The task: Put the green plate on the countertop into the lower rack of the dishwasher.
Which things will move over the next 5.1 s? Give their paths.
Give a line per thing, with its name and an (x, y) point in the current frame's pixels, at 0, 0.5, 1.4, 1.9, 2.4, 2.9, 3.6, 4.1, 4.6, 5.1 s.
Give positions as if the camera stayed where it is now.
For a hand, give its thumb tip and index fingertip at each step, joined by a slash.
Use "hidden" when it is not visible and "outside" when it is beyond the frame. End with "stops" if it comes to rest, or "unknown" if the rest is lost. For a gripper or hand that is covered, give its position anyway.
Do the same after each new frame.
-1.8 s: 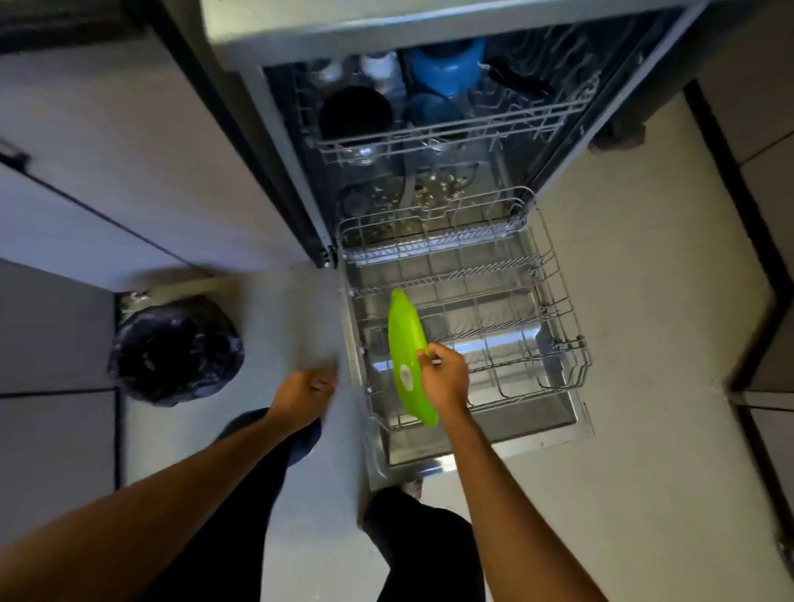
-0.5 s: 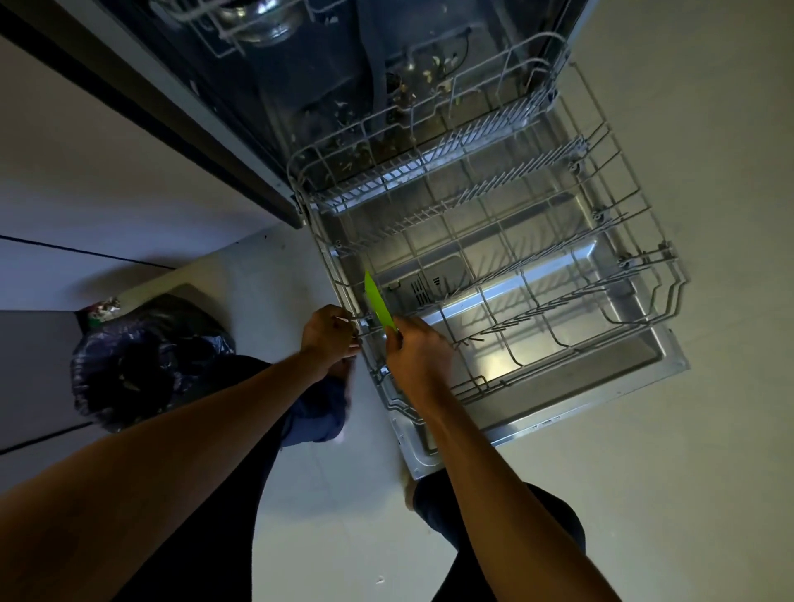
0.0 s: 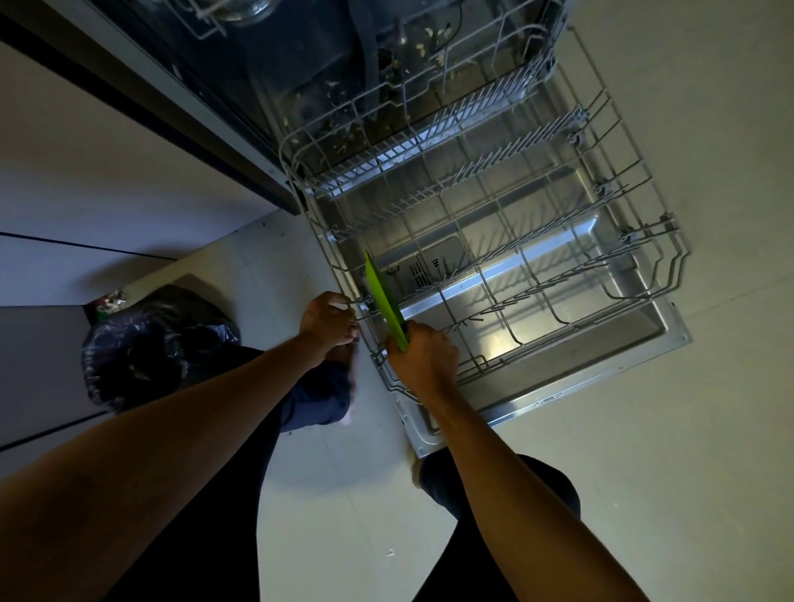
green leaf-shaped plate: (386, 302) (369, 313) stops
round green plate: hidden hidden hidden hidden hidden hidden (306, 498) (424, 367) (428, 318) (442, 314)
left hand: (349, 317)/(351, 308) (317, 337)/(327, 337) unknown
right hand: (387, 331)/(400, 346) (409, 357)/(430, 360) unknown

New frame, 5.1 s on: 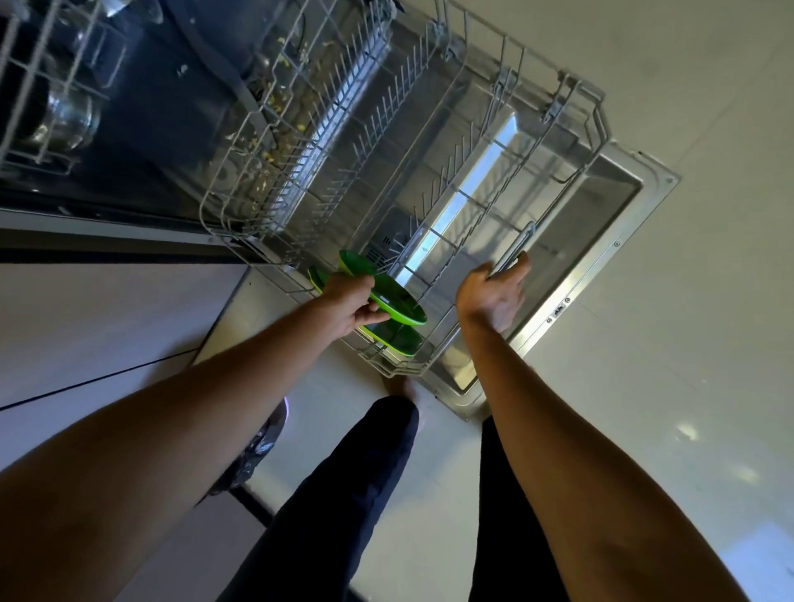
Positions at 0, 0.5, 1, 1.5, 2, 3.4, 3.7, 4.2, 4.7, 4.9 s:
left hand: (373, 287)/(374, 288) (400, 284)/(392, 297) (350, 289)/(346, 291) (21, 452)/(32, 442) outside outside outside outside outside outside
right hand: (494, 267)/(527, 255) (488, 277)/(523, 257) (458, 301)/(475, 314) (175, 391)/(220, 387) outside outside outside outside outside outside

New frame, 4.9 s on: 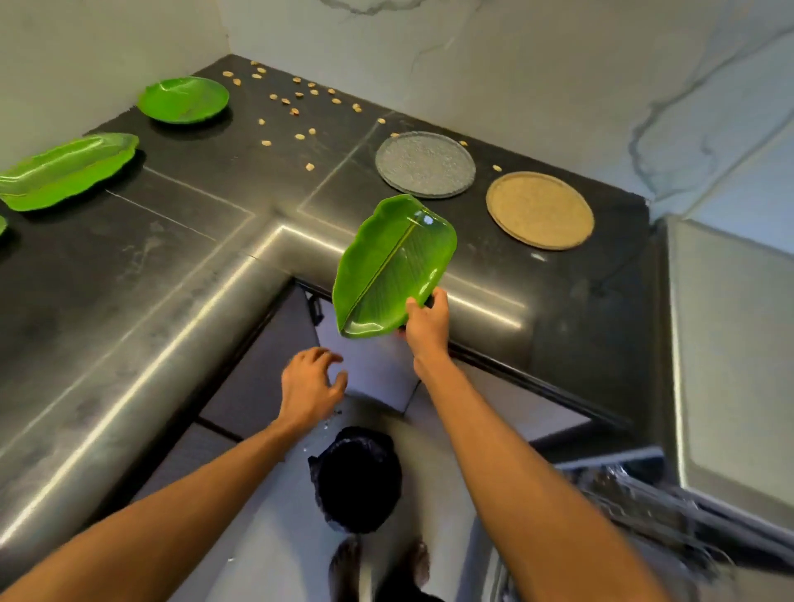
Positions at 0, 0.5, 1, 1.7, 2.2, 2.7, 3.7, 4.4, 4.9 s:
green leaf-shaped plate: (393, 266) (551, 511) outside outside outside outside outside outside outside
left hand: (343, 372)/(337, 368) (416, 547)/(421, 545) outside outside outside outside outside stops
right hand: (410, 306)/(417, 289) (569, 512)/(569, 493) outside outside outside outside outside outside outside

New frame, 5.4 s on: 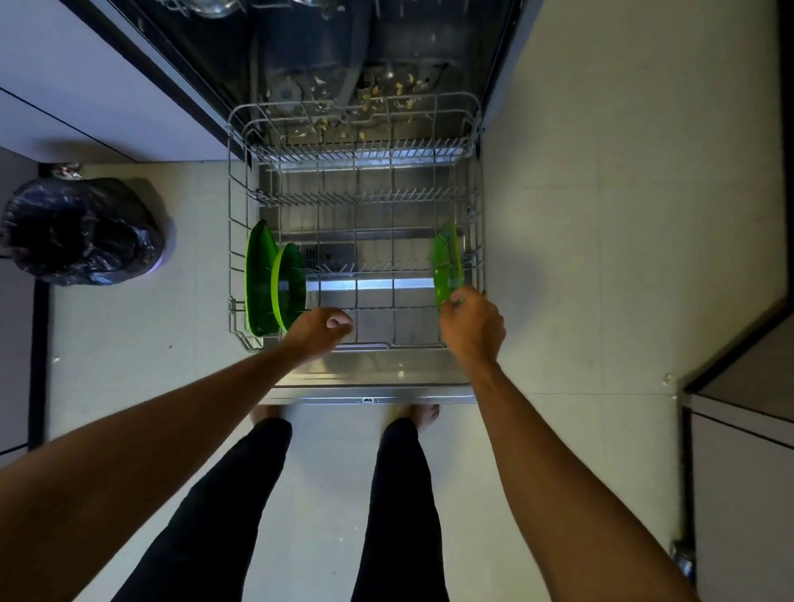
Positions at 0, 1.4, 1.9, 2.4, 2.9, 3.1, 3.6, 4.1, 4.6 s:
left hand: (350, 327)/(351, 327) outside outside outside outside outside outside outside outside
right hand: (449, 301)/(452, 300) outside outside outside outside outside outside outside outside

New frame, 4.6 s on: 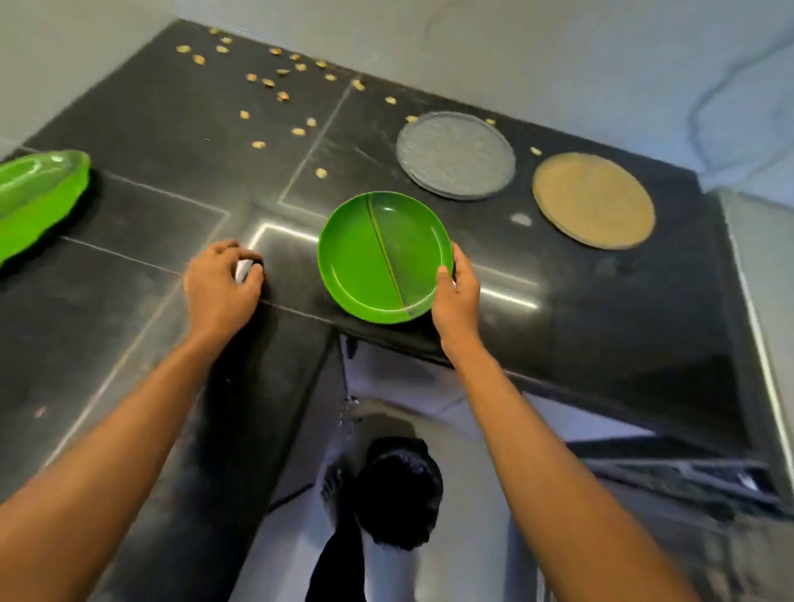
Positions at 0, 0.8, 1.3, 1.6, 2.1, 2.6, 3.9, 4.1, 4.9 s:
round green plate: (385, 257) outside outside outside outside outside outside stops
left hand: (256, 268)/(259, 261) outside outside outside outside outside outside outside outside
right hand: (439, 273)/(443, 249) outside outside outside outside outside outside outside outside

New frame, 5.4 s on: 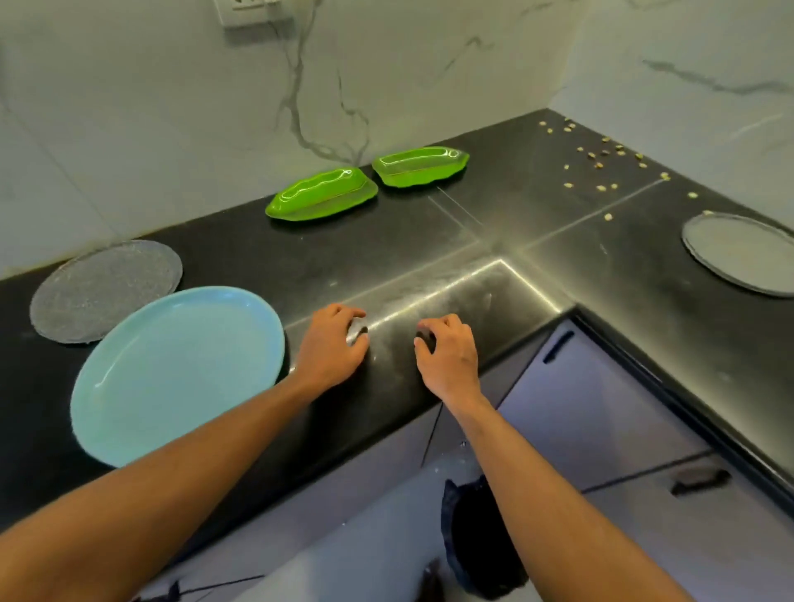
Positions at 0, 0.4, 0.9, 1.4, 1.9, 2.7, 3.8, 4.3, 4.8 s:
green leaf-shaped plate: (421, 165) (421, 165) (421, 165) (423, 168) (506, 231) outside outside outside outside
left hand: (365, 336)/(363, 316) (374, 259)/(364, 245) (397, 225)/(389, 216) (397, 223)/(389, 215) (399, 227)/(396, 224) outside outside outside outside
right hand: (421, 340)/(421, 327) (415, 244)/(423, 240) (424, 166)/(439, 182) (449, 169)/(449, 169) (536, 245)/(536, 239) outside outside outside outside

